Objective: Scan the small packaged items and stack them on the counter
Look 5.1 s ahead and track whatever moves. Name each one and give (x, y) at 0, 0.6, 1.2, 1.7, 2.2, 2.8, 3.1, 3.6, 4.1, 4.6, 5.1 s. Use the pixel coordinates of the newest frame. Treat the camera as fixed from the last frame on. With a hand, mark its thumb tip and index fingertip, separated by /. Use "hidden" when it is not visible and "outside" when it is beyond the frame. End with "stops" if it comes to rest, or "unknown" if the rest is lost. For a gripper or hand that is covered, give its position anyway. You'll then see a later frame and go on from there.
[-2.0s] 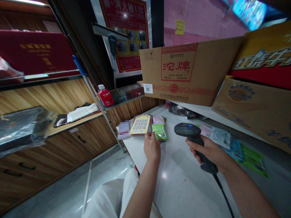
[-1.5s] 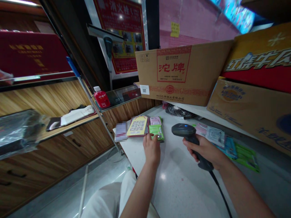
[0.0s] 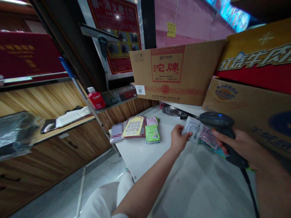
black handheld barcode scanner: (224, 131) (187, 143) (186, 152) (189, 147) (195, 139) (195, 139) (195, 138) (218, 131) (221, 130) (221, 130) (201, 133)
silver-white sachet: (193, 129) (149, 141) (149, 137) (151, 139) (149, 121) stops
pink sachet: (203, 133) (203, 133) (203, 133) (203, 133) (203, 133) (203, 133) (203, 133) (203, 133) (203, 133) (198, 128) (155, 125)
left hand: (193, 134)/(186, 131) (150, 144)/(149, 144) (147, 142)/(147, 142) (149, 143)/(149, 142) (151, 121)/(150, 122) (156, 133)/(154, 128) (160, 132)/(154, 126) (166, 133)/(163, 128) (200, 132)/(193, 129) (200, 135)/(190, 130) (156, 131)/(155, 131)
right hand: (210, 131)/(219, 140) (179, 151)/(187, 156) (181, 165)/(187, 162) (183, 156)/(187, 154) (186, 145)/(188, 144) (186, 145)/(188, 144) (187, 145)/(188, 144) (206, 135)/(209, 136) (210, 132)/(215, 136) (209, 132)/(214, 135) (192, 137)/(197, 139)

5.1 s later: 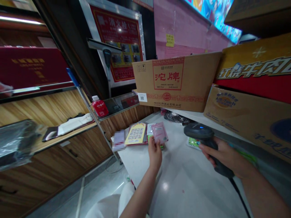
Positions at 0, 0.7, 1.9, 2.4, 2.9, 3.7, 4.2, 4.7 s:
black handheld barcode scanner: (206, 140) (188, 150) (192, 146) (195, 145) (233, 139) (240, 134) (219, 136) (192, 150)
pink sachet: (159, 132) (149, 136) (153, 137) (155, 140) stops
pink sachet: (214, 145) (214, 145) (214, 145) (214, 145) (214, 145) (218, 142) (160, 136) (149, 140)
left hand: (160, 139)/(158, 138) (150, 144)/(149, 141) (161, 150)/(163, 141) (161, 150)/(165, 145) (184, 146)/(187, 142) (216, 147)/(211, 143) (160, 142)/(159, 142) (151, 145)/(150, 144)
right hand: (197, 145)/(202, 147) (180, 155)/(183, 157) (184, 152)/(185, 152) (187, 149)/(189, 150) (221, 141)/(225, 144) (227, 137)/(231, 140) (208, 139)/(210, 140) (185, 157)/(188, 158)

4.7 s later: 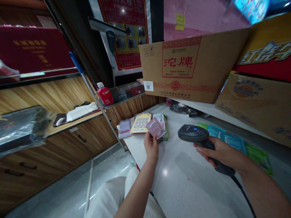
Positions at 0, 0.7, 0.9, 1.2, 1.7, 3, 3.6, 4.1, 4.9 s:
black handheld barcode scanner: (201, 140) (206, 137) (209, 135) (211, 133) (212, 133) (245, 129) (239, 127) (194, 140) (196, 140)
pink sachet: (155, 128) (156, 127) (156, 120) (158, 118) stops
blue sachet: (216, 133) (216, 133) (216, 133) (216, 133) hidden (219, 131) (196, 123) (154, 128) (153, 129)
left hand: (155, 134)/(155, 132) (156, 132)/(152, 132) (155, 121)/(152, 120) (154, 118)/(154, 117) (158, 126)/(159, 125) (212, 134)/(203, 132) (186, 126)/(180, 128) (152, 135)/(151, 134) (152, 133)/(150, 133)
right hand: (194, 147)/(195, 148) (197, 143)/(198, 143) (201, 140)/(201, 140) (203, 139)/(202, 139) (204, 139)/(203, 140) (231, 131)/(240, 138) (226, 129)/(227, 131) (185, 147)/(187, 146) (186, 146)/(188, 146)

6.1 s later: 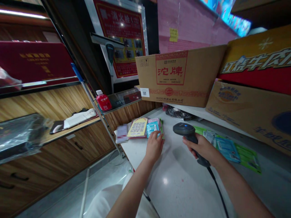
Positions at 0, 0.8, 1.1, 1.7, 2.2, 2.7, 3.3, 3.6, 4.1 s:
black handheld barcode scanner: (190, 136) (217, 129) (217, 129) (195, 134) (187, 142) (187, 142) (190, 139) (190, 139) (197, 134)
green sachet: (199, 130) (196, 131) (192, 130) (152, 127) (149, 130) (150, 130) (141, 120) (141, 123) (143, 121)
left hand: (163, 140)/(165, 135) (199, 136)/(188, 131) (194, 134)/(190, 133) (155, 135)/(153, 134) (152, 137)/(151, 136) (153, 138)/(152, 137) (138, 122)/(136, 120) (138, 124)/(136, 123) (146, 123)/(146, 120)
right hand: (182, 140)/(184, 140) (206, 132)/(211, 136) (205, 132)/(210, 133) (186, 140)/(188, 138) (180, 150)/(183, 150) (179, 150)/(183, 149) (182, 146)/(184, 146) (182, 145)/(183, 146) (189, 139)/(191, 139)

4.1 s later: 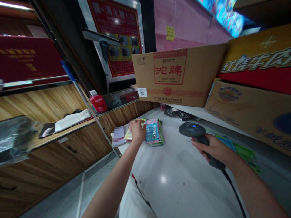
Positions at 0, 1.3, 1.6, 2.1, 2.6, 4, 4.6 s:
black handheld barcode scanner: (199, 136) (224, 133) (214, 133) (183, 153) (183, 155) (189, 149) (196, 137)
silver-white sachet: hidden (192, 133) (173, 129) (150, 138) (150, 139) (137, 131) (139, 131)
left hand: (144, 124)/(144, 122) (189, 138)/(184, 132) (172, 133)/(168, 131) (146, 142)/(144, 138) (145, 143)/(143, 139) (136, 133)/(132, 134) (137, 136)/(132, 141)
right hand: (190, 142)/(193, 142) (214, 136)/(216, 136) (205, 140)/(207, 138) (180, 167)/(181, 160) (180, 169)/(183, 164) (183, 159)/(188, 159) (188, 143)/(188, 141)

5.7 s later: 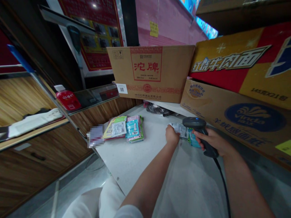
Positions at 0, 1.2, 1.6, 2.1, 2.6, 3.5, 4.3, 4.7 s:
black handheld barcode scanner: (199, 129) (164, 153) (164, 154) (170, 144) (172, 141) (198, 130) (220, 130) (222, 129)
silver-white sachet: (179, 129) (134, 138) (134, 138) (128, 129) (125, 124) (127, 122) stops
left hand: (179, 134)/(175, 130) (128, 142)/(128, 140) (128, 143)/(128, 141) (122, 134)/(121, 132) (122, 127)/(123, 125) (158, 136)/(160, 134) (205, 146)/(206, 140) (209, 147)/(207, 138)
right hand: (192, 132)/(196, 136) (160, 168)/(162, 161) (161, 167)/(161, 161) (163, 154)/(166, 152) (164, 150)/(167, 148) (190, 136)/(193, 134) (210, 135)/(212, 133) (213, 134)/(214, 133)

